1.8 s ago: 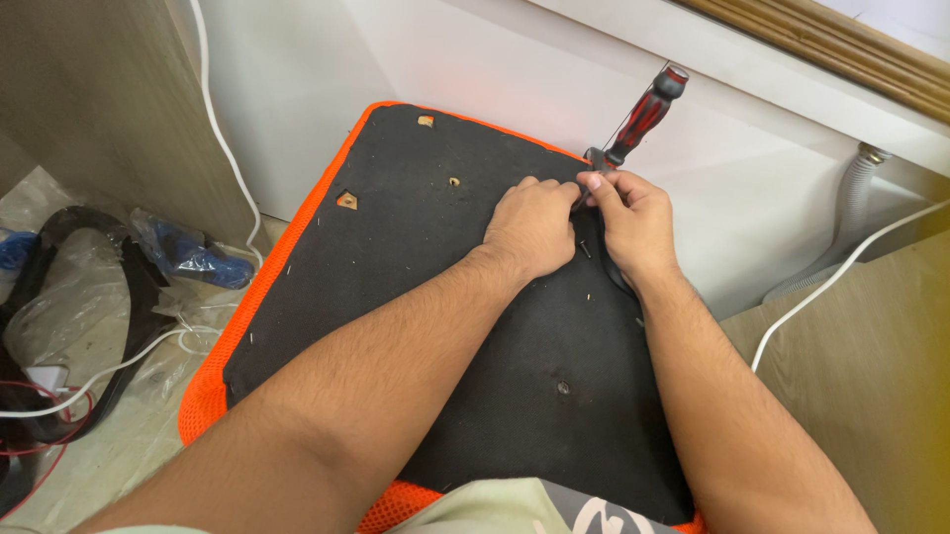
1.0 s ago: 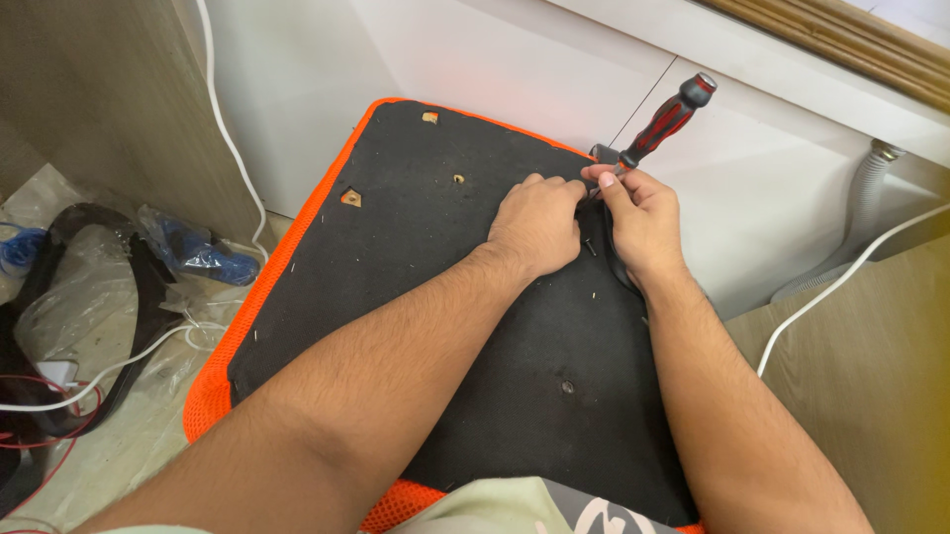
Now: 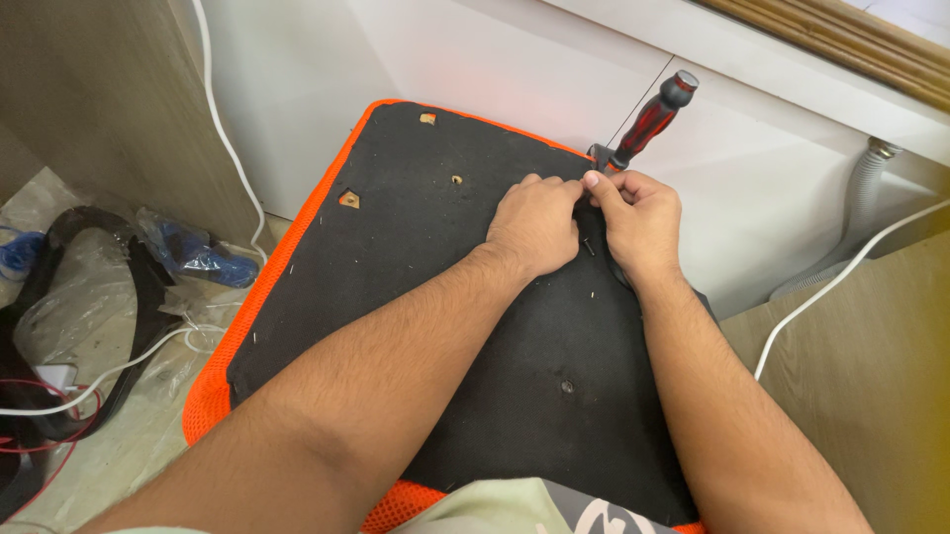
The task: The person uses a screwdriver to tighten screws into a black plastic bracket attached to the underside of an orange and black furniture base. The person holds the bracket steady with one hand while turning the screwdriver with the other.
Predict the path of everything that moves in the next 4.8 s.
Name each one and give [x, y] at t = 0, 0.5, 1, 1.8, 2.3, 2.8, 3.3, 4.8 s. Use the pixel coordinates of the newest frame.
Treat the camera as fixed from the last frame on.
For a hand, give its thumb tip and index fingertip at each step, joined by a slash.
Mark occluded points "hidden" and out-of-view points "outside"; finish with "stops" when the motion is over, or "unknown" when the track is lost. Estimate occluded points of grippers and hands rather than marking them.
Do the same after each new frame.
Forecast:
red and black screwdriver: [641, 132] [649, 137] [649, 140] [656, 138] [662, 142] [648, 132] [650, 136] [656, 136]
right hand: [592, 179]/[592, 197] [594, 179]/[596, 199] [593, 181]/[596, 192] [597, 177]/[597, 194] [601, 175]/[595, 175] [593, 174]/[586, 183] [595, 178]/[596, 199] [600, 175]/[593, 179]

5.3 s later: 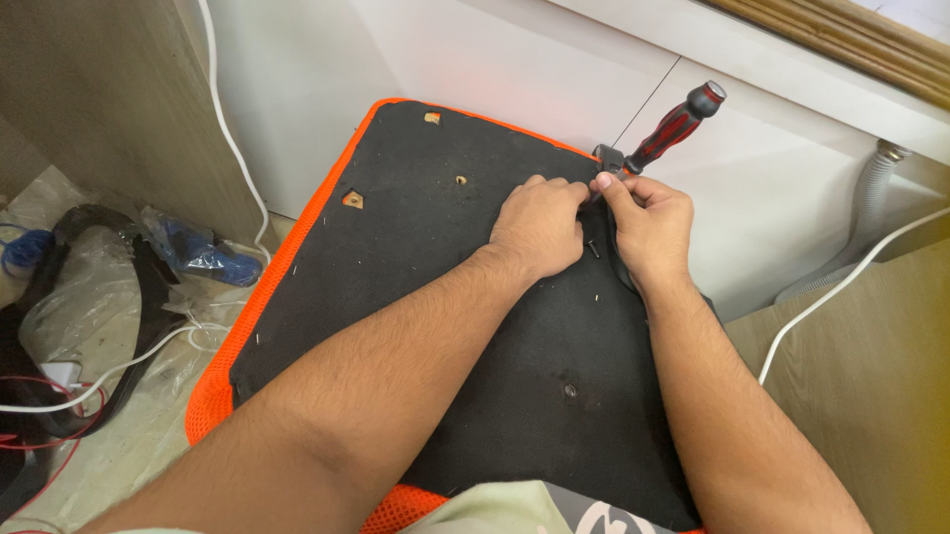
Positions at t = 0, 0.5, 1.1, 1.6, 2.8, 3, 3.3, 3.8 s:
left hand: [574, 226]/[580, 203] [574, 227]/[576, 210] [576, 229]/[579, 207] [592, 231]/[590, 215] stops

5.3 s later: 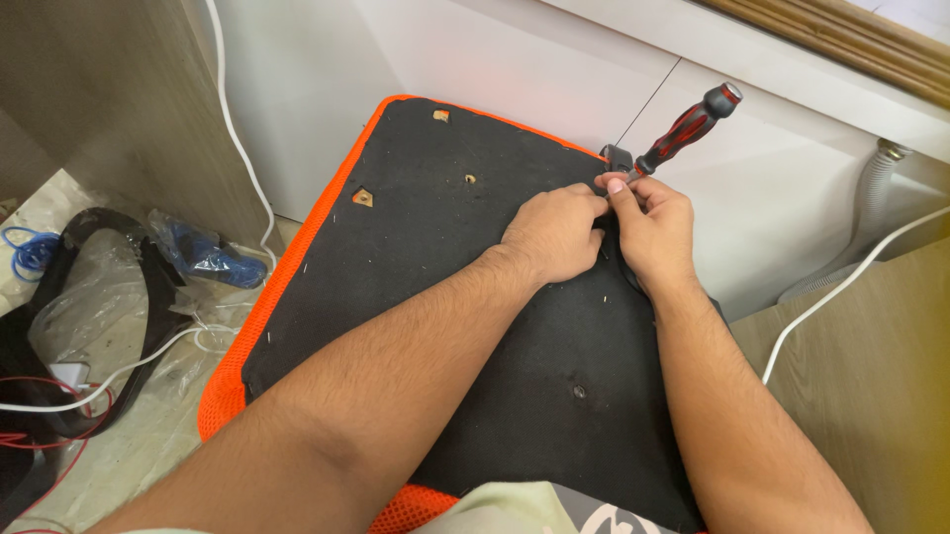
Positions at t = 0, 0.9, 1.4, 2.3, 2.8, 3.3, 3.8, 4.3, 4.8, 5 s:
left hand: [596, 236]/[598, 221] [596, 237]/[598, 222] [597, 231]/[594, 212] [599, 232]/[601, 213] [595, 223]/[592, 196] [598, 227]/[597, 199] [599, 231]/[597, 201] [598, 231]/[600, 196] [599, 230]/[596, 203] [601, 230]/[598, 207]
right hand: [610, 178]/[601, 185] [611, 180]/[598, 183] [610, 181]/[605, 201] [613, 182]/[612, 196] [614, 180]/[611, 187] [613, 184]/[615, 191] [615, 182]/[615, 198] [620, 177]/[614, 192] [621, 176]/[610, 185] [616, 178]/[617, 197]

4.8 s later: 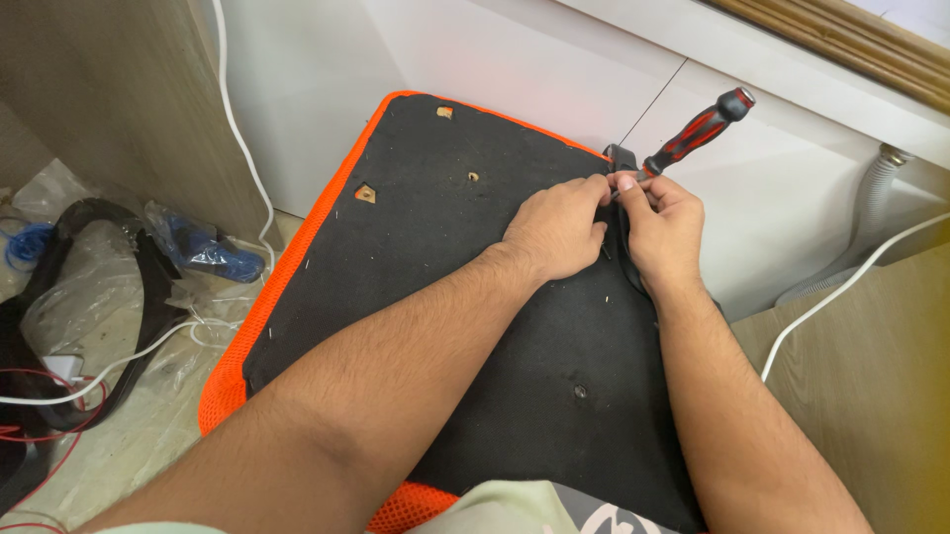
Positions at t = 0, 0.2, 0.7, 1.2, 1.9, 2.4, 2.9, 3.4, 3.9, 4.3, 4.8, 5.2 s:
left hand: [602, 230]/[599, 202] [603, 230]/[601, 206] [600, 232]/[596, 214] stops

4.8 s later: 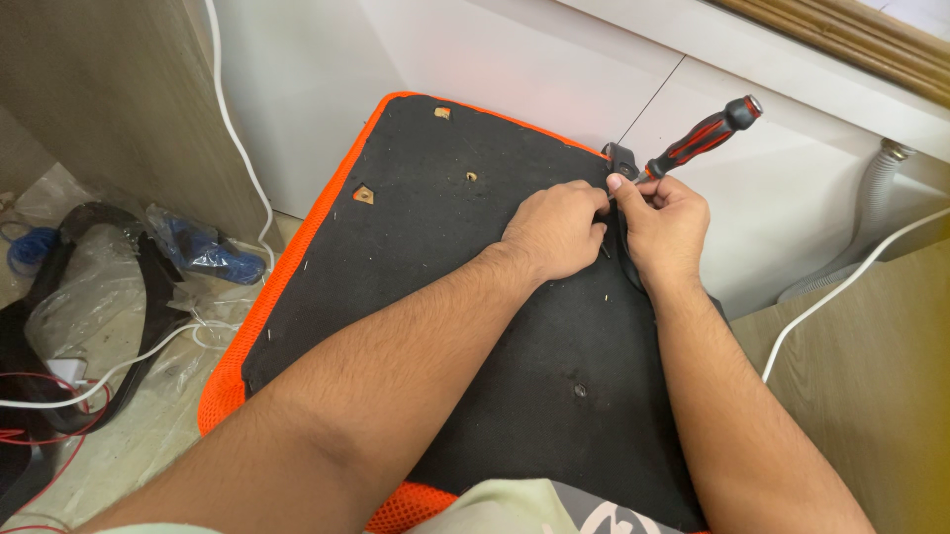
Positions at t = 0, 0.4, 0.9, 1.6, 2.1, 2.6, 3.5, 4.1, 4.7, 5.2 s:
red and black screwdriver: [687, 148] [675, 146] [682, 150] [735, 181] [727, 188] [703, 180] [715, 188] [642, 138] [580, 148] [579, 148]
small dark screw: [606, 254] [606, 254] [606, 254] hidden hidden [532, 134] hidden hidden [489, 172] [488, 171]
left hand: [601, 230]/[598, 220] [602, 230]/[598, 218] [599, 232]/[597, 219] [608, 253]/[599, 244] [611, 221]/[596, 213] [538, 141]/[537, 128] [496, 179]/[489, 169] [489, 178]/[489, 169] stops
right hand: [617, 178]/[624, 197] [618, 180]/[621, 195] [624, 179]/[622, 177] [676, 173]/[676, 178] [672, 175]/[668, 175] [644, 178]/[646, 178] [657, 182]/[659, 182] [587, 143]/[584, 143] [527, 146]/[531, 147] [531, 147]/[536, 150]

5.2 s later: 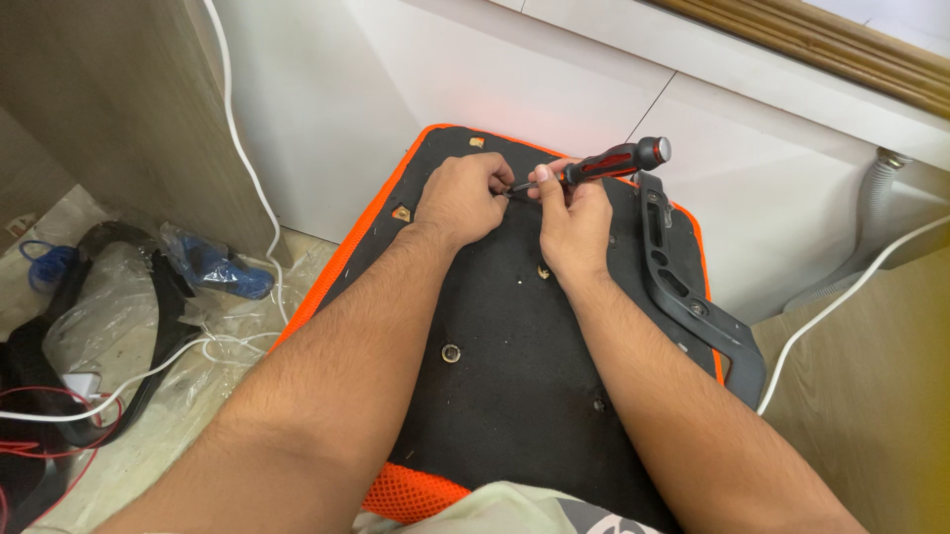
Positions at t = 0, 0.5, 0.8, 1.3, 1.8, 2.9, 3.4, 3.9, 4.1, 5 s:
red and black screwdriver: [589, 169] [584, 171] [578, 160] [580, 137] [560, 128] [572, 140] [564, 132] [562, 121] [569, 132] [575, 142]
left hand: [498, 200]/[506, 185] [498, 199]/[507, 184] [502, 201]/[509, 185] [504, 202]/[512, 185] [504, 198]/[509, 186] [507, 200]/[513, 188] [518, 191]/[516, 196] [522, 183]/[522, 195] [521, 187]/[522, 194] [489, 173]/[506, 170]
right hand: [542, 169]/[547, 171] [533, 182]/[542, 158] [531, 174]/[533, 165] [531, 163]/[532, 171] [522, 170]/[525, 168] [528, 171]/[526, 169] [526, 168]/[527, 164] [534, 163]/[525, 161] [530, 164]/[529, 168] [530, 165]/[530, 169]

